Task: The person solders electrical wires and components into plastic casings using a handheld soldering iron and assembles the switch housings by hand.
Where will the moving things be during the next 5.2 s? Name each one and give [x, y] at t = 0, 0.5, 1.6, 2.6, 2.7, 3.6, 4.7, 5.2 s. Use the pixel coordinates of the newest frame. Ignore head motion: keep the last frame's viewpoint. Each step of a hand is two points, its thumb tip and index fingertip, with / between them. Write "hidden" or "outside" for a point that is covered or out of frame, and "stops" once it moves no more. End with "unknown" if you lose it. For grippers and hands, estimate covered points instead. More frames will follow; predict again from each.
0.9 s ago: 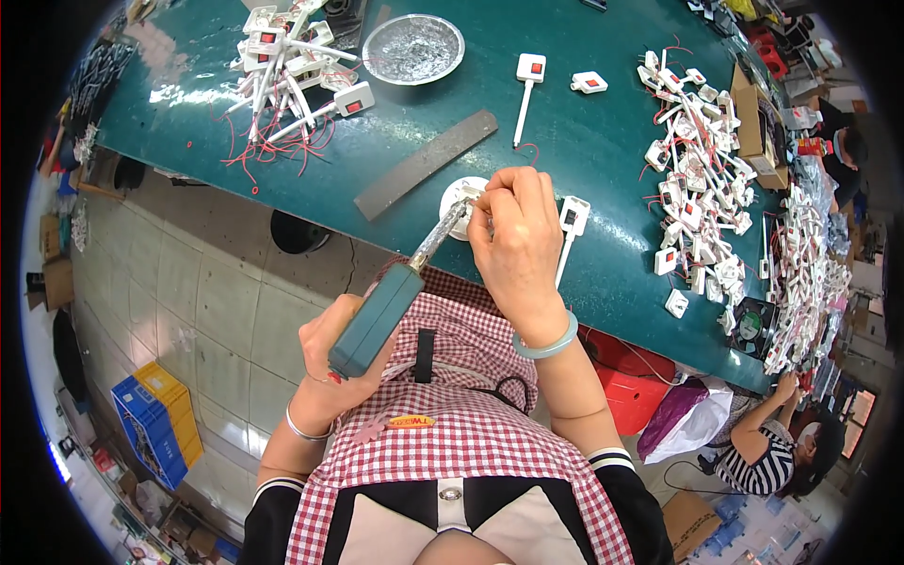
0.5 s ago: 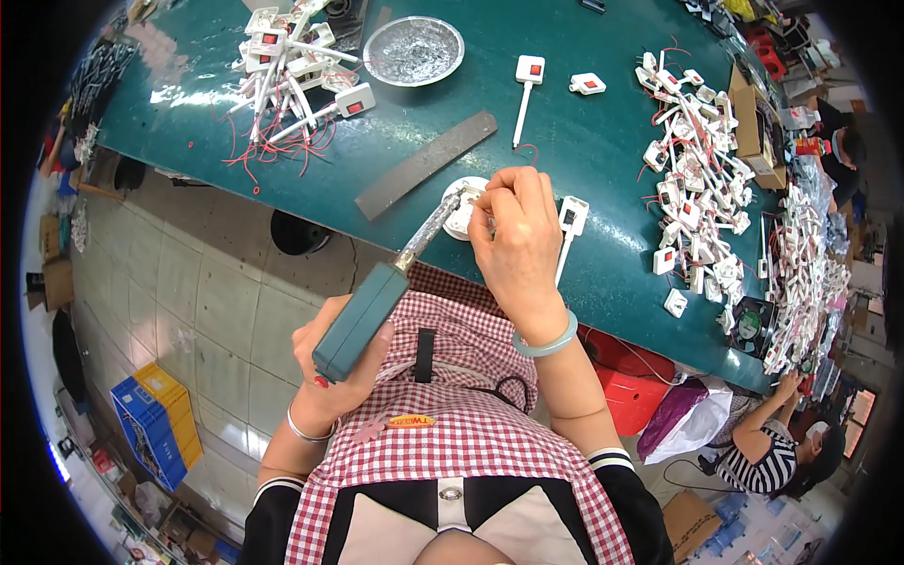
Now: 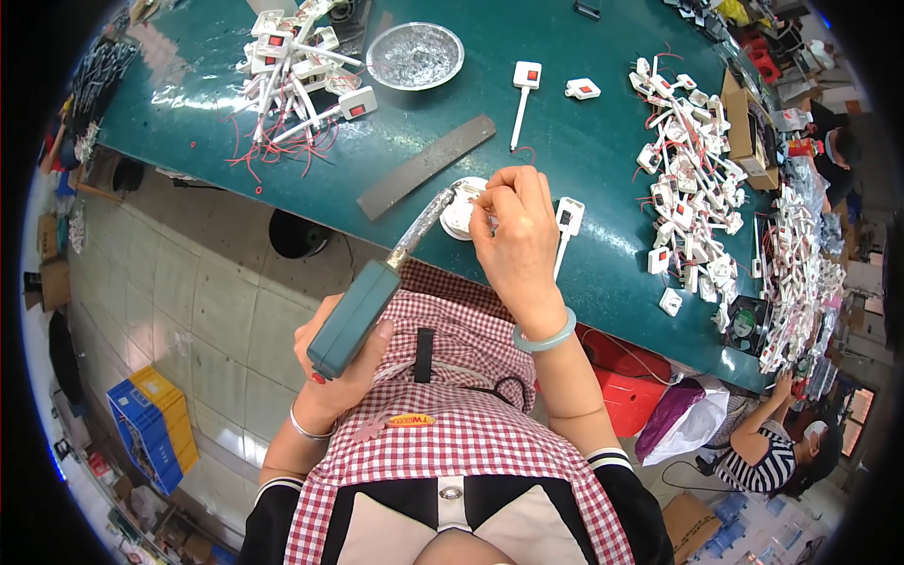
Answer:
teal-handled soldering iron: [377, 280] [360, 290] [402, 276] [398, 283] [400, 281] [388, 282] [392, 284] [387, 279]
left hand: [384, 328]/[374, 310] [372, 334]/[360, 318] [400, 319]/[391, 299] [392, 326]/[382, 304] [394, 325]/[384, 304] [390, 323]/[379, 306] stops

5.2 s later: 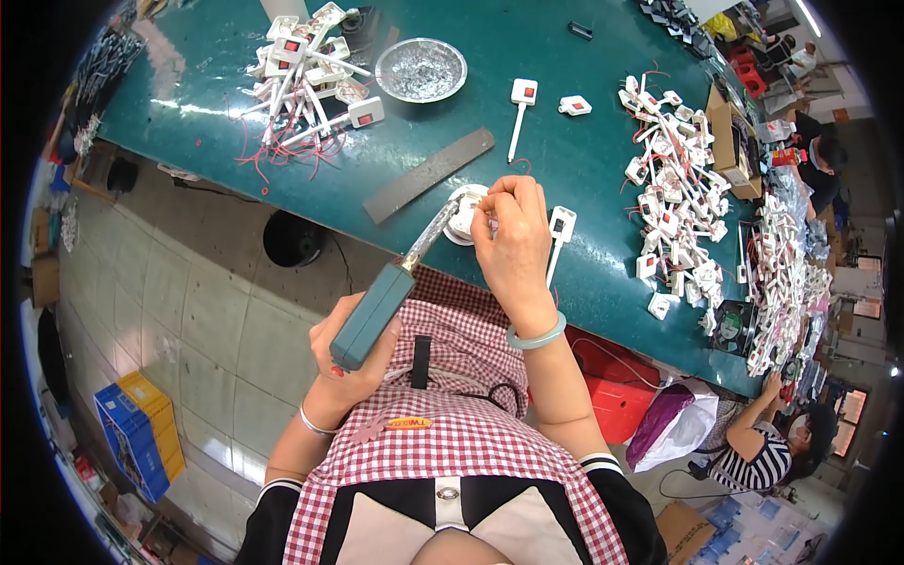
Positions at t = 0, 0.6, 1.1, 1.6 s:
teal-handled soldering iron: [393, 282] [369, 239] [381, 162] [353, 243]
left hand: [394, 323]/[383, 302] [380, 244]/[361, 222] [392, 212]/[374, 197] [369, 290]/[352, 265]

